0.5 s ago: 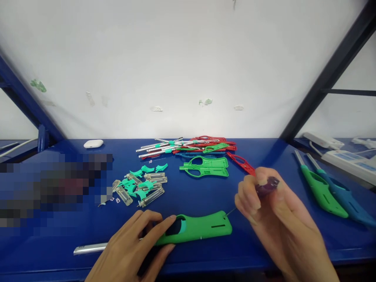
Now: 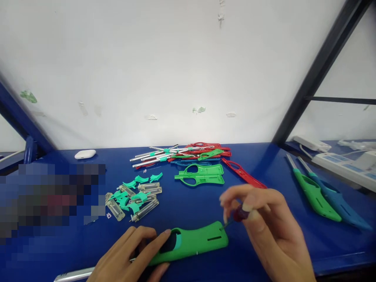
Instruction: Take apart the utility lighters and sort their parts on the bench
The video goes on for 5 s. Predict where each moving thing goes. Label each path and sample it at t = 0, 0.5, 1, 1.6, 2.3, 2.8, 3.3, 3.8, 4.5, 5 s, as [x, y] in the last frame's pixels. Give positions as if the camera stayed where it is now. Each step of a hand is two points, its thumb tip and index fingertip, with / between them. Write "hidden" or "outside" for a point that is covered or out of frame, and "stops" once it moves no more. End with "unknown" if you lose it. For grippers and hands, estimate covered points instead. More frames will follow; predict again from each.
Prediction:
screwdriver with clear purple and red handle: [240, 214] [237, 206] [234, 209] [233, 213] [232, 203] [237, 203] [236, 206] [230, 204] [238, 201] [231, 196]
right hand: [248, 205]/[243, 208] [245, 197]/[234, 195] [233, 204]/[227, 205] [234, 203]/[233, 207] [229, 200]/[238, 198] [231, 199]/[235, 194] [238, 198]/[242, 187] [236, 202]/[237, 190] [227, 200]/[241, 184] [227, 202]/[240, 174]

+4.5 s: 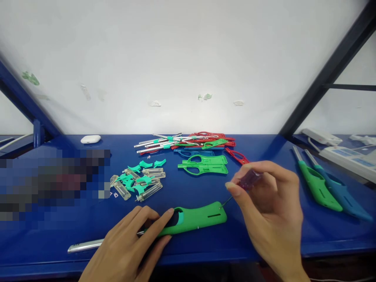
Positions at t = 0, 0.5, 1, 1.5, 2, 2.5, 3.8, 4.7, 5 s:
screwdriver with clear purple and red handle: [243, 184] [236, 179] [236, 179] [233, 185] [240, 192] [231, 182] [235, 179] [250, 177] [258, 172]
right hand: [231, 184]/[247, 167] [230, 186]/[247, 158] [229, 185]/[242, 156] [221, 187]/[239, 154] [222, 193]/[227, 196] [219, 195]/[223, 199] [222, 192]/[217, 191] [231, 188]/[225, 190] [240, 182]/[233, 190]

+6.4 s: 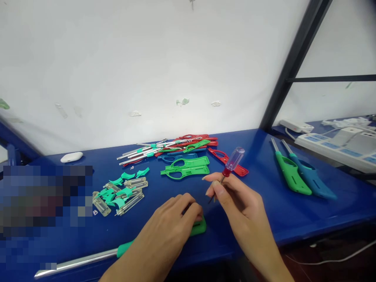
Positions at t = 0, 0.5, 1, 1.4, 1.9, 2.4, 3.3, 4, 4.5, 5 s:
screwdriver with clear purple and red handle: [227, 172] [226, 173] [225, 173] [225, 173] [226, 172] [227, 172] [223, 174] [217, 176] [195, 195] [190, 215]
green utility lighter with metal nozzle: [154, 237] [155, 237] [153, 234] [152, 242] [150, 243] [150, 241] [150, 241] [149, 237] [157, 230] [162, 234]
left hand: [178, 227]/[200, 224] [181, 223]/[200, 218] [184, 220]/[200, 220] [180, 221]/[197, 210] [196, 217]/[196, 215] [178, 190]/[172, 198] [121, 176]/[122, 180] [132, 261]/[139, 225] [133, 247]/[144, 230] [147, 250]/[153, 234]
right hand: [214, 181]/[204, 183] [215, 182]/[205, 182] [213, 182]/[204, 184] [214, 182]/[204, 182] [215, 183]/[204, 182] [215, 182]/[205, 183] [211, 186]/[204, 190] [200, 193]/[200, 196] [188, 205]/[193, 225] [176, 237]/[191, 235]

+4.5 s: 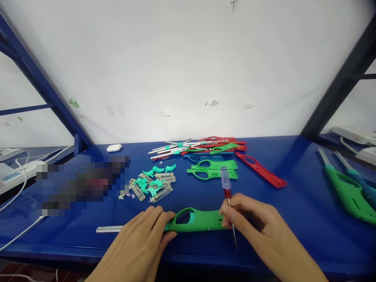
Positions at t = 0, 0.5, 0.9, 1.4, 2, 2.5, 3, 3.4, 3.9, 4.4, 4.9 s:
screwdriver with clear purple and red handle: [228, 196] [221, 215] [232, 219] [235, 236] [230, 201] [227, 198] [232, 193] [228, 196] [225, 202] [229, 193] [242, 185]
green utility lighter with metal nozzle: [183, 222] [187, 227] [191, 234] [190, 249] [198, 233] [201, 237] [193, 228] [191, 224] [190, 227] [187, 230] [187, 232]
green lighter casing half: hidden hidden hidden hidden hidden hidden hidden hidden hidden [200, 212] [200, 179]
left hand: [170, 231]/[177, 219] [183, 236]/[184, 224] [173, 241]/[182, 219] [169, 251]/[170, 257] [168, 234]/[183, 217] [182, 247]/[195, 242] [174, 230]/[187, 227] [176, 222]/[184, 226] [175, 221]/[183, 226] [169, 214]/[177, 210] [178, 184]/[183, 178]
right hand: [222, 204]/[225, 225] [207, 232]/[221, 234] [212, 232]/[231, 242] [213, 257]/[236, 258] [211, 223]/[225, 232] [209, 222]/[222, 227] [221, 204]/[217, 208] [216, 225]/[218, 209] [215, 226]/[217, 216] [215, 227]/[218, 201] [223, 206]/[228, 194]

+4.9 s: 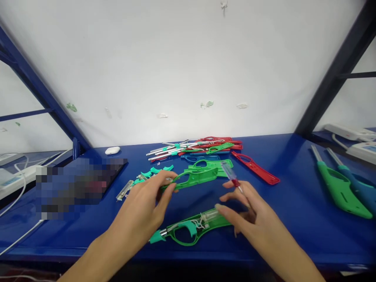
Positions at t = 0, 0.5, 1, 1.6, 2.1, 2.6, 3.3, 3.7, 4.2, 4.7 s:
screwdriver with clear purple and red handle: [236, 183] [234, 186] [223, 197] [226, 200] [223, 201] [223, 202] [228, 202] [233, 195] [255, 183] [228, 183]
green lighter casing half: [195, 178] [208, 187] stops
teal plastic trigger: [189, 227] [187, 227] [190, 226] [190, 227] [187, 223] [185, 209] [185, 202] stops
clear lighter fuel tank: [211, 216] [212, 215] [213, 215] [213, 219] [213, 219] [213, 219] [213, 218] [214, 214] [228, 197] [207, 198]
left hand: [174, 183]/[179, 177] [184, 200]/[194, 200] [177, 218]/[186, 222] [176, 219]/[188, 222] [173, 218]/[184, 220] [174, 208]/[182, 203] [184, 217]/[191, 221] [184, 219]/[191, 224] [178, 215]/[187, 218] [183, 211]/[189, 198]
right hand: [217, 203]/[223, 191] [219, 200]/[221, 206] [214, 214]/[217, 215] [214, 214]/[230, 222] [214, 213]/[238, 227] [213, 213]/[219, 220] [214, 213]/[221, 220] [218, 205]/[223, 213] [234, 193]/[238, 202] [214, 190]/[231, 206]

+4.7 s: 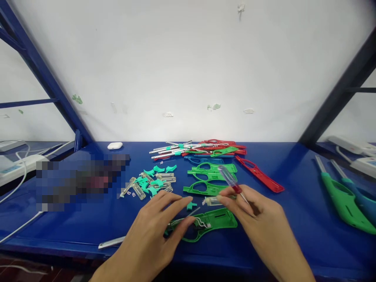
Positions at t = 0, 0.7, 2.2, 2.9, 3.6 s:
screwdriver with clear purple and red handle: [236, 188] [174, 159] [175, 157] [189, 145] [187, 157]
green utility lighter with metal nozzle: [188, 227] [180, 228] [180, 228] [190, 226] [186, 224]
clear lighter fuel tank: [214, 201] [164, 176] [163, 176] hidden hidden
left hand: [189, 213]/[196, 200] [157, 178]/[160, 184] [147, 175]/[151, 178] [188, 223]/[200, 216] [179, 211]/[184, 219]
right hand: [222, 194]/[238, 212] [167, 169]/[193, 177] [166, 167]/[183, 174] [180, 149]/[178, 157] [177, 158]/[174, 167]

